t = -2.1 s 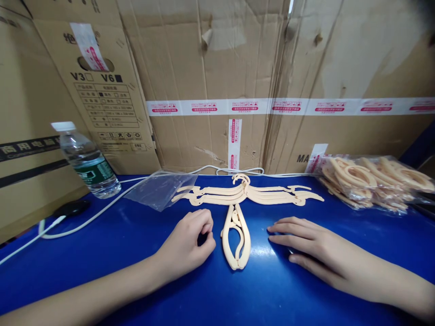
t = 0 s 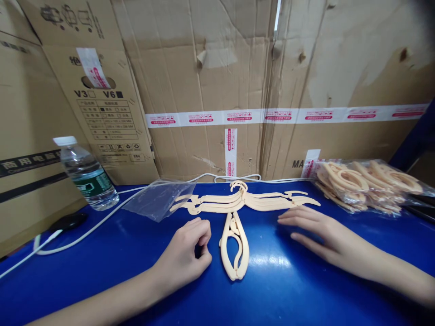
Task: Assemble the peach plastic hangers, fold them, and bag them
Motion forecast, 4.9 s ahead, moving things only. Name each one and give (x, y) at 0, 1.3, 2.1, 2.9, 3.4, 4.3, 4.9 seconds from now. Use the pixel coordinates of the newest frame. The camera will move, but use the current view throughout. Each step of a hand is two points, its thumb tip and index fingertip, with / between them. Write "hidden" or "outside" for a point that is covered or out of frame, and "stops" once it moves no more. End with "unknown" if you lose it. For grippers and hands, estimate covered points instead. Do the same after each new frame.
peach folding plastic hanger: (244, 202) (250, 196) (248, 200) (243, 202) (246, 202) (253, 260) (264, 256)
left hand: (200, 248)/(199, 246) (207, 243)/(215, 235) (217, 233)/(215, 203) (219, 229)/(221, 225) (218, 225)/(218, 216) (237, 251)/(224, 248) (246, 291)/(255, 243)
right hand: (293, 236)/(278, 226) (295, 209)/(297, 211) (299, 215)/(292, 213) (321, 221)/(290, 209) (302, 209)/(293, 203) (288, 277)/(264, 255) (292, 283)/(267, 248)

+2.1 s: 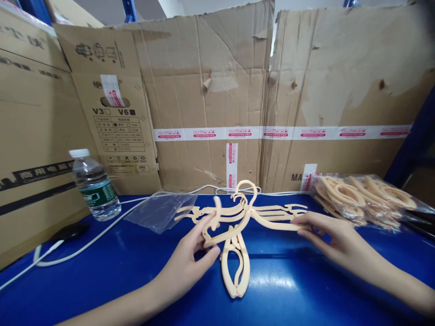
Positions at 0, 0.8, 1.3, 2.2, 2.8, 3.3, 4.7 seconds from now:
peach folding plastic hanger: (249, 213) (244, 215) (247, 215) (254, 274) (265, 270) (266, 271) (261, 258)
left hand: (218, 246)/(217, 215) (220, 242)/(222, 237) (220, 238)/(219, 229) (238, 264)/(226, 261) (248, 306)/(256, 256) outside/(254, 255) (235, 315)/(249, 273)
right hand: (299, 229)/(292, 227) (320, 235)/(290, 223) (300, 222)/(292, 216) (289, 292)/(265, 269) (293, 298)/(268, 262) (295, 302)/(269, 264) (282, 297)/(251, 263)

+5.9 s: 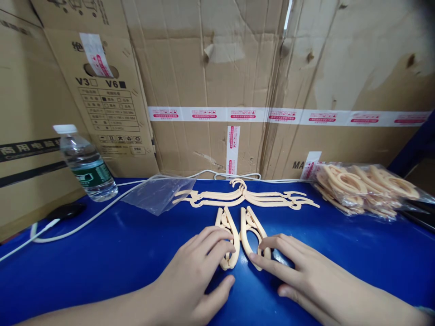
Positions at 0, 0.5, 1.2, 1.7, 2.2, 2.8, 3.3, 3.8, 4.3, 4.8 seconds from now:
left hand: (227, 273)/(239, 259) (201, 238)/(209, 237) (207, 239)/(212, 244) (210, 231)/(209, 230) (207, 234)/(206, 230) (205, 232)/(200, 227) (202, 232)/(199, 227) (208, 232)/(198, 224) (203, 235)/(196, 225) (201, 236)/(196, 225)
right hand: (279, 287)/(249, 260) (280, 288)/(250, 260) (280, 290)/(249, 258) (283, 283)/(256, 257) (285, 280)/(257, 253) (286, 269)/(260, 247) (286, 257)/(262, 239) (285, 253)/(263, 236) (287, 248)/(266, 233) (293, 217)/(283, 205)

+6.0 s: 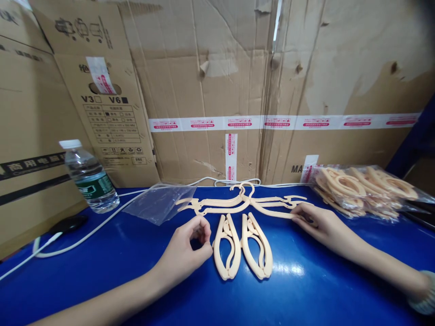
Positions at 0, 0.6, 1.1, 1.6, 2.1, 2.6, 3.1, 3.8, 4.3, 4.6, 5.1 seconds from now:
peach folding plastic hanger: (249, 202) (269, 179) (248, 205) (245, 207) (244, 205) (260, 250) (249, 261) (258, 249) (262, 253) (278, 236) (281, 241)
left hand: (208, 243)/(208, 240) (205, 242)/(204, 232) (217, 233)/(208, 205) (215, 231)/(221, 217) (216, 231)/(222, 220) (223, 231)/(216, 215) (233, 245)/(227, 228) (241, 268)/(247, 236) (236, 292)/(252, 243) (231, 272)/(246, 249) outside/(267, 272)
right hand: (292, 217)/(294, 221) (313, 209)/(310, 206) (300, 223)/(294, 223) (311, 226)/(289, 217) (308, 226)/(292, 204) (299, 218)/(289, 209) (288, 287)/(263, 261) (291, 286)/(263, 243) (293, 283)/(267, 249) (289, 243)/(270, 224) (284, 262)/(271, 231)

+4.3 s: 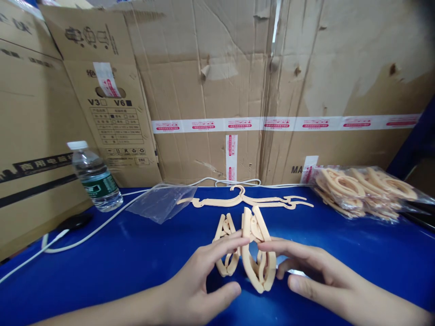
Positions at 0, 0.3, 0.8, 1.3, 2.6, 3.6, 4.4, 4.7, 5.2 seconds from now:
peach folding plastic hanger: (226, 244) (226, 244) (223, 241) (220, 239) stops
peach folding plastic hanger: (255, 245) (255, 245) (252, 243) (247, 239) stops
peach folding plastic hanger: (258, 249) (274, 233) (278, 240) (274, 241) stops
left hand: (233, 287)/(249, 240) (229, 268)/(243, 246) outside/(264, 269) outside/(258, 261) (212, 234)/(215, 239) (212, 230)/(217, 233) (204, 234)/(209, 243) (208, 243)/(214, 255) (207, 230)/(214, 232)
right hand: (288, 279)/(265, 246) (285, 241)/(267, 223) (281, 260)/(269, 229) (275, 266)/(264, 233) (282, 266)/(264, 241) (285, 265)/(262, 242) stops

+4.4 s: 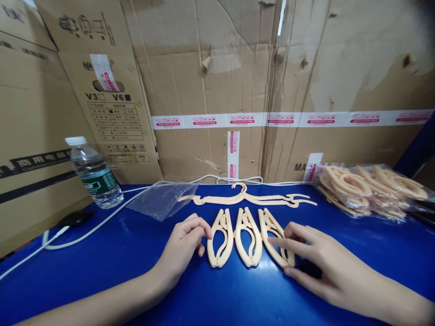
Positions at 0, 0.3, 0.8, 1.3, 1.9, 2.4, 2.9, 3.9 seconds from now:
left hand: (205, 232)/(210, 241) (210, 241)/(216, 253) (209, 228)/(215, 230) (206, 237)/(220, 242) (206, 239)/(218, 254) (217, 248)/(235, 240) (208, 237)/(218, 234) (198, 243)/(214, 234)
right hand: (289, 264)/(266, 240) (290, 264)/(266, 241) (290, 264)/(266, 240) (289, 263)/(266, 240) (289, 263)/(267, 241) (288, 262)/(266, 239) (292, 242)/(274, 227) (297, 215)/(291, 213)

